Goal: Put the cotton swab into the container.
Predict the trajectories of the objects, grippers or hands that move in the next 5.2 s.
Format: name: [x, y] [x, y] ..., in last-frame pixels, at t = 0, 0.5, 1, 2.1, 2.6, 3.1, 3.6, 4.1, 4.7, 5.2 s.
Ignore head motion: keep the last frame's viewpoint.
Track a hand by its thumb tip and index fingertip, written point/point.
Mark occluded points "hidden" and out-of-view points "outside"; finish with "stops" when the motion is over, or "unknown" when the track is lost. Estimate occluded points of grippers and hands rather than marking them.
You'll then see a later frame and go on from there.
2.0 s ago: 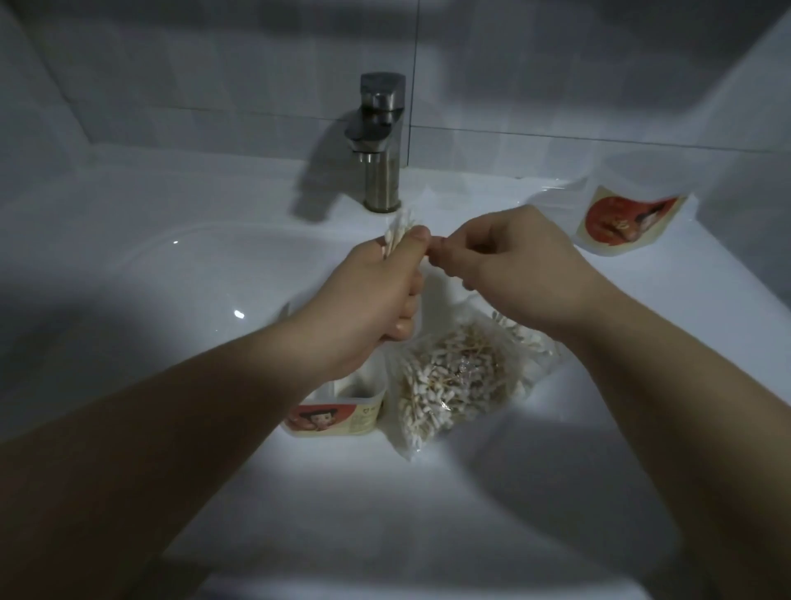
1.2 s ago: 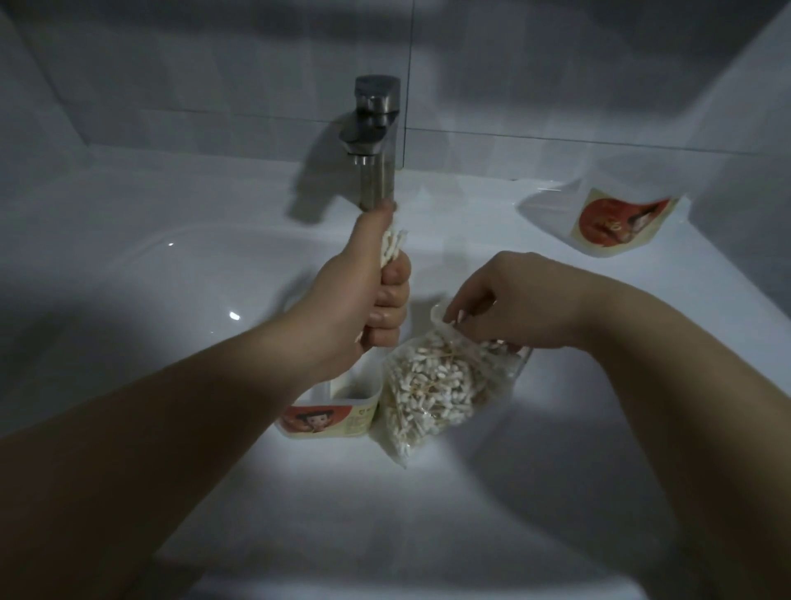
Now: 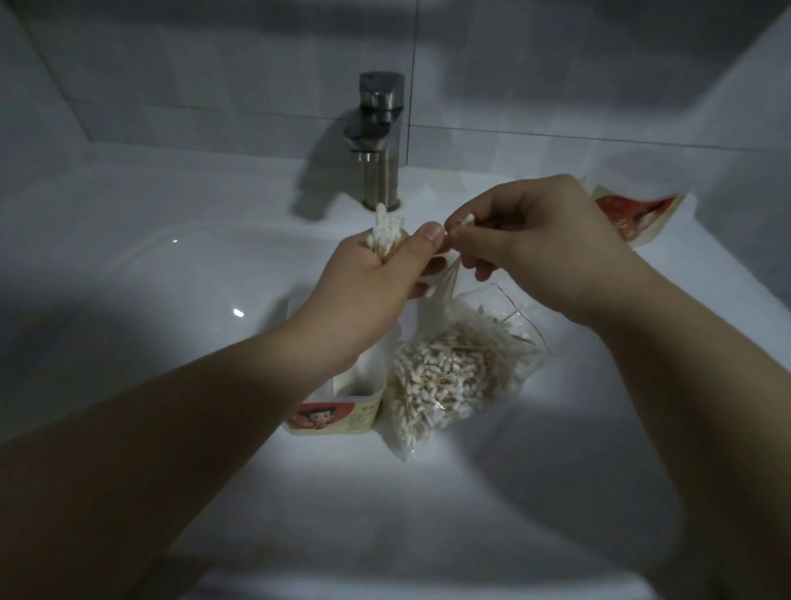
bundle of cotton swabs: [386, 242] [399, 244] [391, 293] [384, 297] [391, 296] [391, 285] [402, 285] [398, 269] [399, 269] [366, 247]
clear plastic bag of cotton swabs: [455, 371] [455, 371] [455, 371] [455, 371] [445, 376] [439, 382] [435, 372] [449, 377] stops
small pinch of cotton swabs: [451, 266] [439, 230] hidden hidden hidden hidden hidden hidden hidden hidden
small pinch of cotton swabs: hidden hidden hidden hidden hidden hidden [450, 290] [471, 256] [450, 261] [464, 238]
left hand: [429, 229]/[438, 245] [431, 215]/[442, 244] [434, 247]/[442, 270] [420, 246]/[410, 280] [439, 272]/[434, 292] [423, 319]/[411, 311] [402, 318]/[401, 310] [426, 276]/[420, 285] [448, 307]/[435, 294] [415, 262]/[416, 253]
right hand: [455, 228]/[450, 232] [437, 223]/[423, 227] [430, 291]/[400, 205] [498, 293]/[481, 290] [451, 299]/[456, 310] [439, 318]/[431, 310] [461, 262]/[447, 262] [480, 228]/[472, 229] [467, 236]/[464, 231] [491, 215]/[485, 209]

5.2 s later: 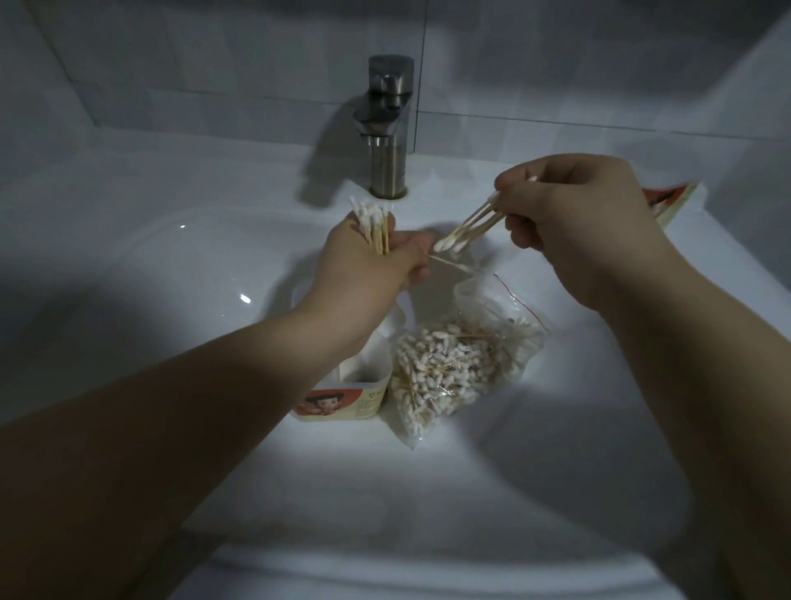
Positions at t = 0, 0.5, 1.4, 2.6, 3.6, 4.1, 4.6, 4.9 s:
bundle of cotton swabs: [374, 233] [349, 217] [397, 267] [393, 283] [396, 283] [406, 286] [404, 280] [386, 236]
clear plastic bag of cotton swabs: [457, 360] [457, 360] [457, 360] [457, 360] [457, 360] [447, 374] [447, 365] [456, 364]
small pinch of cotton swabs: [473, 224] [457, 254] hidden hidden hidden hidden hidden hidden
left hand: [423, 248]/[425, 239] [369, 228]/[371, 216] [443, 253]/[444, 260] [432, 262]/[439, 272] [439, 261]/[431, 281] [448, 329]/[433, 312] [427, 315]/[427, 303] [431, 237]/[424, 260]
right hand: [501, 201]/[495, 194] [476, 227]/[471, 224] [422, 272]/[414, 209] [391, 314]/[398, 241] [501, 280]/[483, 285] [453, 338]/[440, 323] [486, 245]/[479, 249] [477, 247]/[470, 246]

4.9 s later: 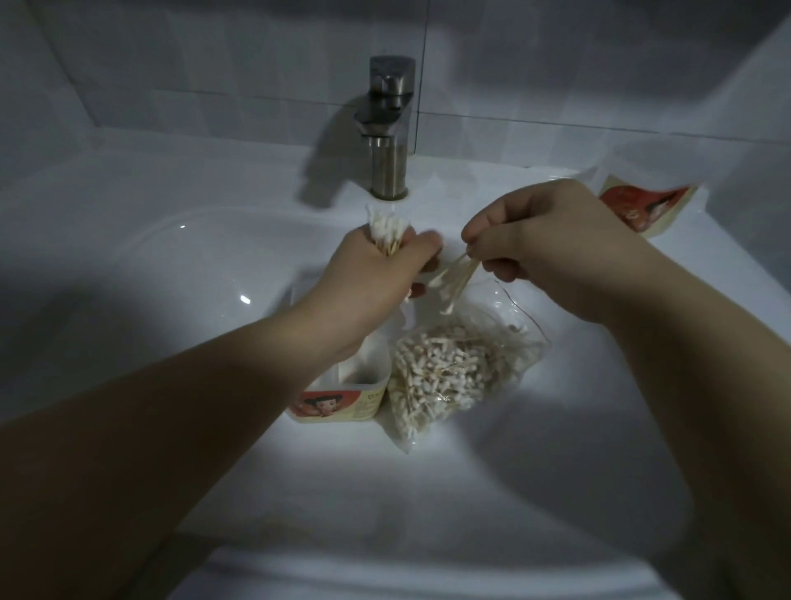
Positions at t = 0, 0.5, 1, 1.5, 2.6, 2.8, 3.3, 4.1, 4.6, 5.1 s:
bundle of cotton swabs: [387, 238] [421, 260] [408, 259] [417, 278] [419, 255] [421, 255] [414, 259] [423, 273] [418, 267] [417, 257]
left hand: [432, 239]/[424, 262] [458, 270]/[464, 277] [455, 258]/[427, 284] [457, 294]/[439, 306] [458, 265]/[468, 270] [447, 267]/[467, 257] [445, 257]/[439, 285] [461, 273]/[451, 307] [444, 286]/[445, 295] [445, 262]/[458, 262]
right hand: [477, 249]/[470, 248] [455, 238]/[434, 233] [504, 254]/[466, 261] [491, 325]/[471, 329] [454, 230]/[453, 220] [455, 225]/[434, 217] [469, 259]/[414, 224] [485, 316]/[464, 322] [455, 287]/[450, 296] [456, 215]/[448, 206]

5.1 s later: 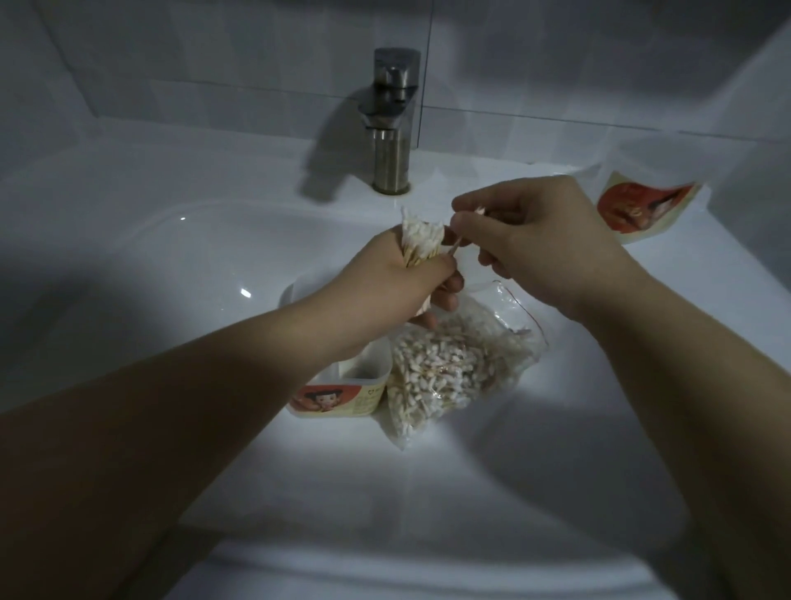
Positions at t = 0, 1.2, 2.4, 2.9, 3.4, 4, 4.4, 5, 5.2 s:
bundle of cotton swabs: [420, 251] [409, 274] [428, 272] [432, 267] [422, 271] [411, 279] [408, 276] [412, 264] [415, 262]
clear plastic bag of cotton swabs: [454, 361] [442, 363] [435, 359] [435, 359] [435, 359] [431, 367] [428, 371] [433, 359] [433, 359]
left hand: [448, 256]/[461, 257] [443, 295]/[442, 292] [436, 296]/[434, 305] [465, 300]/[469, 281] [448, 284]/[455, 301] [446, 262]/[444, 289] [442, 263]/[442, 288] [445, 246]/[457, 262] [447, 249]/[452, 275]
right hand: [460, 210]/[452, 200] [430, 300]/[441, 282] [469, 298]/[447, 298] [461, 257]/[453, 250] [466, 263]/[429, 250] [438, 342]/[423, 324] [442, 329]/[433, 330] [466, 265]/[455, 261] [459, 252]/[452, 244]

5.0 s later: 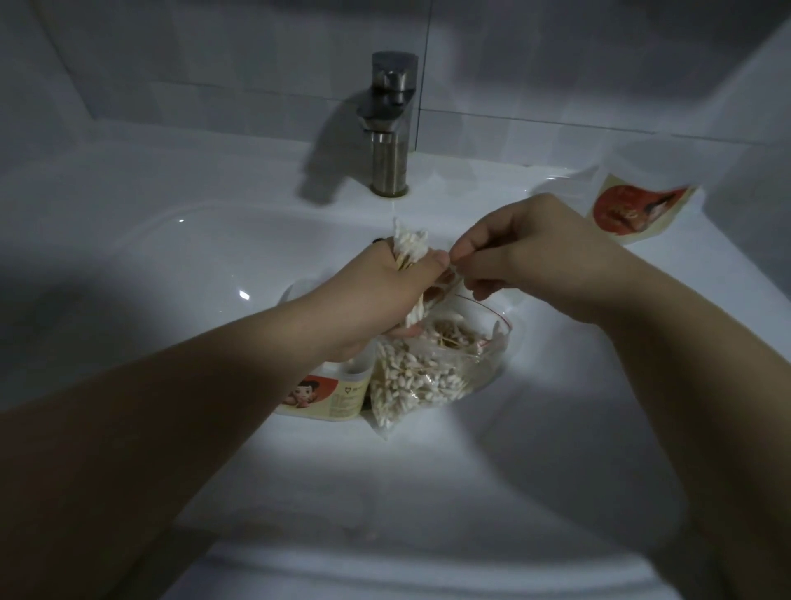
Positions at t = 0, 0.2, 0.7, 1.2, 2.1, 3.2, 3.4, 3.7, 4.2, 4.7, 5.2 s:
bundle of cotton swabs: [410, 266] [413, 264] [416, 264] [419, 266] [426, 277] [396, 246] [399, 242] [417, 253] [413, 260] [412, 264] [399, 260]
small pinch of cotton swabs: hidden hidden hidden hidden [463, 291] [468, 259] [444, 275] [454, 257] hidden hidden hidden
left hand: [443, 248]/[454, 264] [445, 251]/[449, 277] [438, 265]/[429, 296] [441, 268]/[431, 295] [454, 280]/[467, 295] [425, 246]/[418, 271] [430, 227]/[432, 261] [449, 247]/[444, 280] [452, 256]/[455, 276] [444, 255]/[441, 278] [428, 225]/[430, 242]
right hand: [463, 267]/[453, 263] [456, 254]/[449, 246] [453, 348]/[446, 339] [464, 344]/[460, 348] [462, 268]/[470, 277] [492, 232]/[493, 245] [465, 245]/[469, 259] [456, 237]/[457, 247] [452, 227]/[441, 215] [477, 258]/[426, 221] [467, 341]/[447, 340]

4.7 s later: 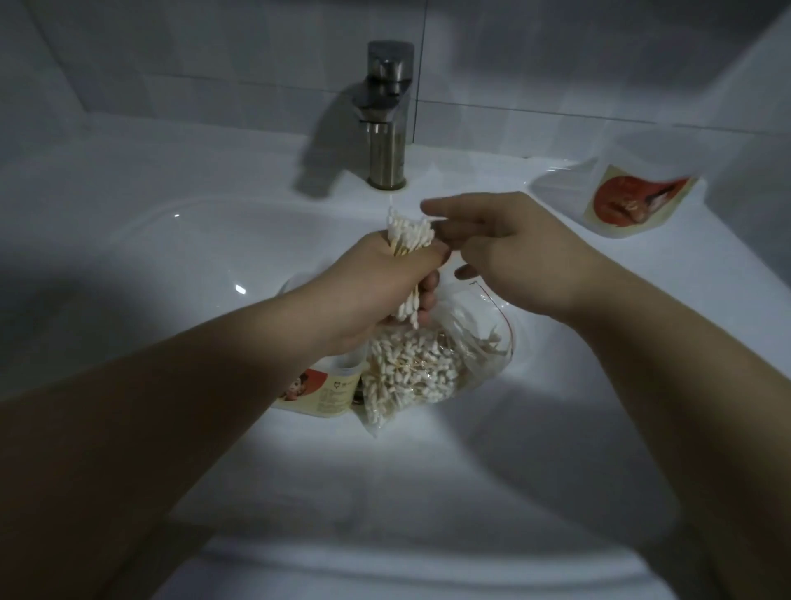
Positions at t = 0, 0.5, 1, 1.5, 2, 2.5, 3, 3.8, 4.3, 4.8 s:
bundle of cotton swabs: [409, 257] [396, 253] [402, 256] [413, 280] [416, 272] [417, 273] [403, 262] [400, 279] [381, 253] [339, 238]
clear plastic bag of cotton swabs: [428, 359] [425, 360] [420, 359] [425, 360] [422, 361] [422, 361] [422, 361] [416, 356] [419, 329] [403, 336]
left hand: [442, 248]/[439, 271] [425, 217]/[428, 235] [431, 225]/[434, 241] [447, 267]/[452, 280] [449, 249]/[461, 270] [450, 264]/[456, 274] [439, 248]/[448, 261] [435, 266]/[436, 282] [410, 233]/[414, 247] [357, 254]/[336, 280]
right hand: [475, 250]/[424, 213] [466, 335]/[445, 333] [472, 327]/[453, 330] [485, 274]/[466, 273] [461, 264]/[456, 250] [444, 256]/[408, 249] [403, 319]/[410, 201] [433, 296]/[466, 327] [424, 294]/[412, 291] [401, 295]/[387, 291]

